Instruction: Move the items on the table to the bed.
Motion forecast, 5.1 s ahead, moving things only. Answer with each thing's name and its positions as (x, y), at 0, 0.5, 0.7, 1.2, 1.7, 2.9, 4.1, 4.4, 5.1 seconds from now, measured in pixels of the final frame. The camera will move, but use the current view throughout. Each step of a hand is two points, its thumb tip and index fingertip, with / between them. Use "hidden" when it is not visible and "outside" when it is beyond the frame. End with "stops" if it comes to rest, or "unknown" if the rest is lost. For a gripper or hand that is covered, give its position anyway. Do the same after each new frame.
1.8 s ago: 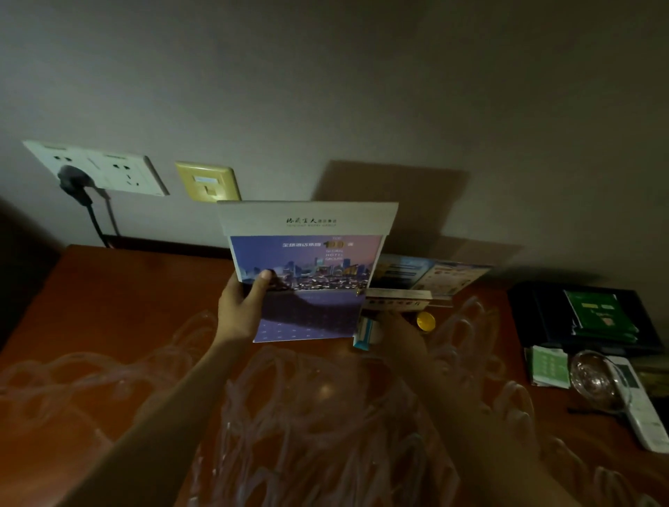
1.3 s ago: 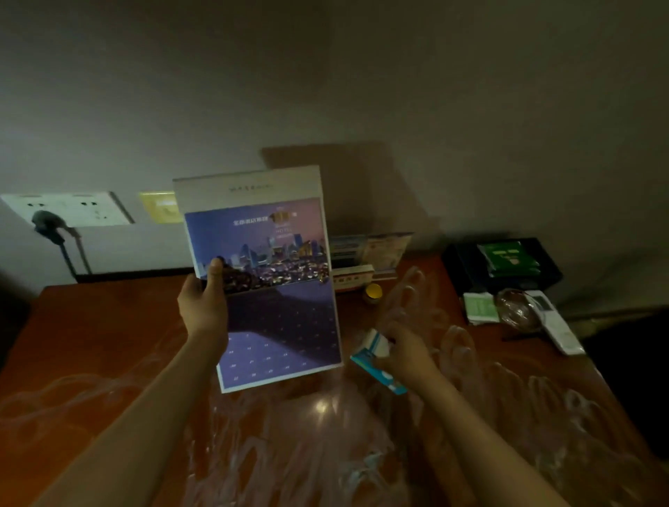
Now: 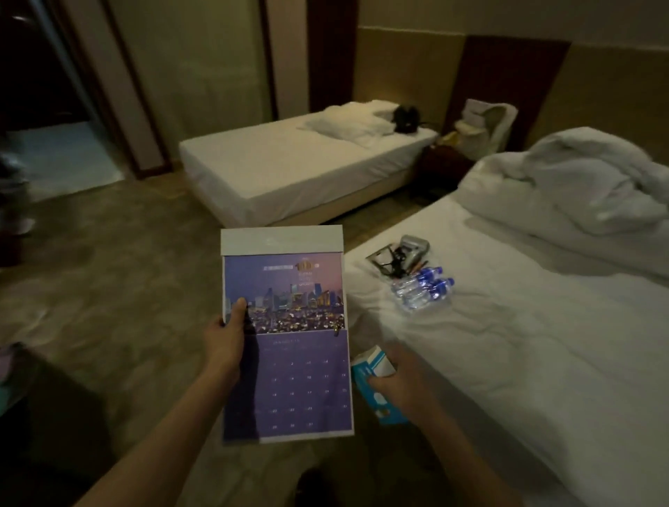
purple cityscape calendar: (286, 332) (375, 265) (413, 269) (468, 285) (471, 312) hidden hidden hidden hidden
small teal and white box: (377, 386) (432, 324) (463, 320) (507, 320) (499, 343) hidden hidden hidden hidden
left hand: (242, 297)/(239, 308) (360, 224)/(355, 240) (402, 229)/(396, 243) (469, 248)/(460, 255) (469, 278)/(460, 285) outside unknown
right hand: (363, 377)/(379, 358) (427, 303)/(443, 300) (460, 296)/(474, 297) (509, 292)/(521, 299) (500, 314)/(511, 326) outside unknown

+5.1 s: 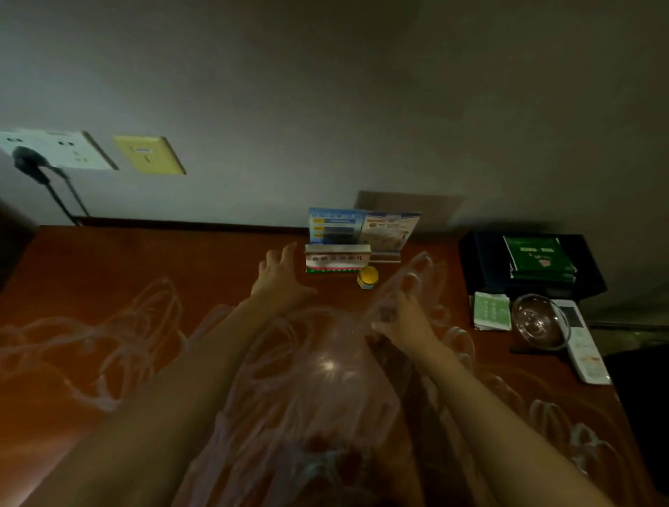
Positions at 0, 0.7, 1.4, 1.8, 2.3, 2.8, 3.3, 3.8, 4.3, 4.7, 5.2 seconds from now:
white medicine box with red and green stripe: (337, 258) (330, 273) (498, 416) outside hidden hidden hidden hidden hidden hidden hidden
small jar with yellow lid: (368, 277) (371, 291) outside outside hidden hidden hidden hidden hidden hidden hidden
left hand: (314, 290)/(292, 239) (310, 275)/(309, 268) (486, 417)/(484, 402) outside unknown
right hand: (373, 322)/(381, 297) (361, 298)/(371, 287) outside outside unknown

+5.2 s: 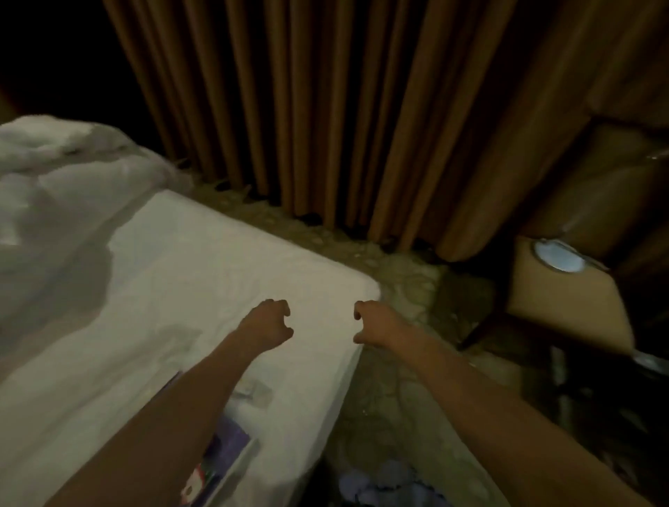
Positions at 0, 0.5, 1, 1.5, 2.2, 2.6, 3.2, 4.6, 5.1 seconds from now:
left hand: (290, 327)/(286, 310) (564, 339)/(562, 332) outside outside outside outside outside outside outside
right hand: (353, 334)/(357, 315) (622, 398)/(624, 380) outside outside outside outside outside outside outside

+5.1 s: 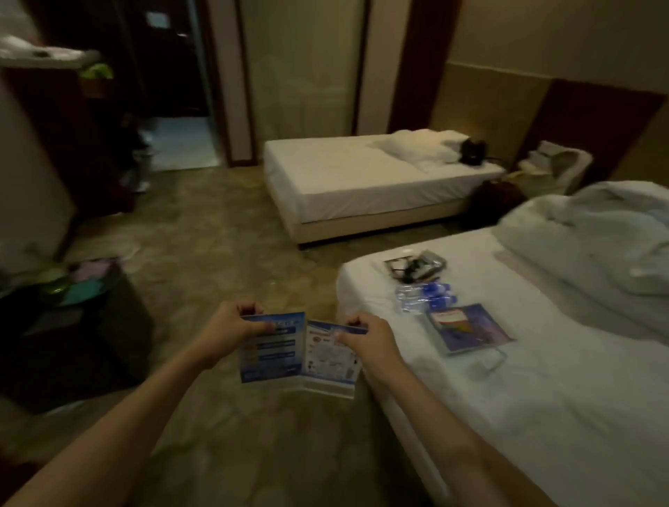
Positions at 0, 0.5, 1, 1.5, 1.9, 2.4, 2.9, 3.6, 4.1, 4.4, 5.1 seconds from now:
blue acrylic sign stand: (273, 349) (460, 331) (482, 307) (478, 322) (479, 316) (476, 309) stops
white acrylic sign stand: (331, 358) (512, 353) (517, 332) (501, 335) (501, 345) (509, 345) stops
left hand: (273, 329)/(265, 328) (478, 303)/(476, 301) (498, 279)/(497, 279) (495, 294)/(491, 295) (491, 294)/(488, 287) (546, 306)/(547, 303) (635, 423)/(658, 432) outside outside outside outside
right hand: (332, 334)/(339, 330) (527, 330)/(536, 331) (535, 310)/(539, 306) (515, 314)/(520, 312) (526, 322)/(534, 325) (570, 333)/(580, 334) (654, 476)/outside outside outside outside outside

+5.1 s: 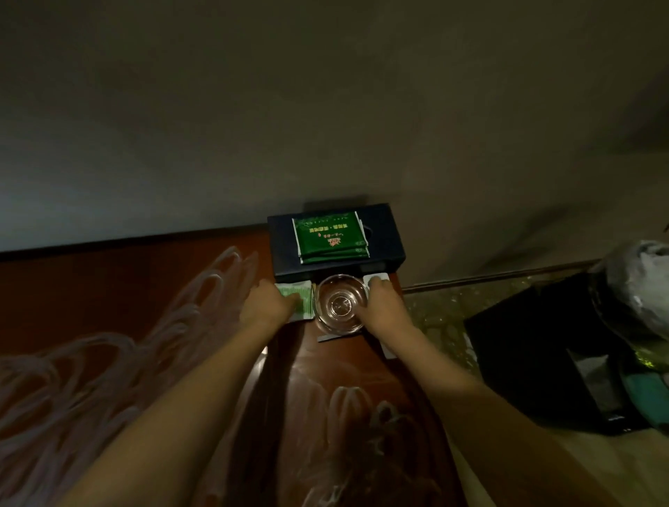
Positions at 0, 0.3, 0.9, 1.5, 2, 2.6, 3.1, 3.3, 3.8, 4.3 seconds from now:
bunch of light green sachets: (297, 300) (299, 301) (273, 301) (363, 331) outside hidden hidden hidden hidden hidden
clear glass ashtray: (341, 304) (342, 305) (333, 309) (432, 380) outside hidden hidden hidden hidden hidden
left hand: (301, 294)/(276, 297) (307, 298)/(279, 296) (286, 294)/(263, 289) (382, 332)/(354, 311) outside unknown
right hand: (354, 305)/(368, 285) (356, 305)/(367, 284) (341, 310)/(351, 301) (459, 379)/(469, 390) outside unknown

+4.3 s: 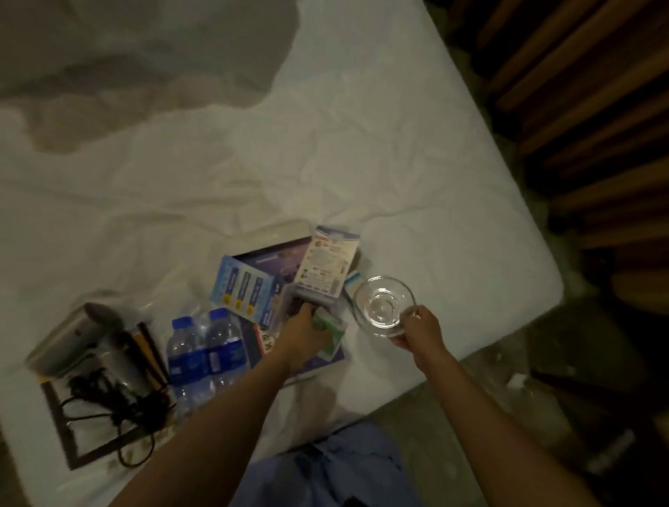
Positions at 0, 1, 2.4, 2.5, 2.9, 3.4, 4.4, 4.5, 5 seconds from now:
bunch of light green sachets: (327, 333) (348, 337) hidden hidden hidden hidden hidden hidden hidden
clear glass ashtray: (384, 306) (404, 283) (404, 283) (404, 283) hidden hidden hidden hidden hidden
left hand: (332, 327)/(321, 311) (344, 334)/(329, 320) outside outside outside outside outside outside outside
right hand: (402, 319)/(401, 316) (406, 303)/(411, 298) outside outside outside outside outside outside outside

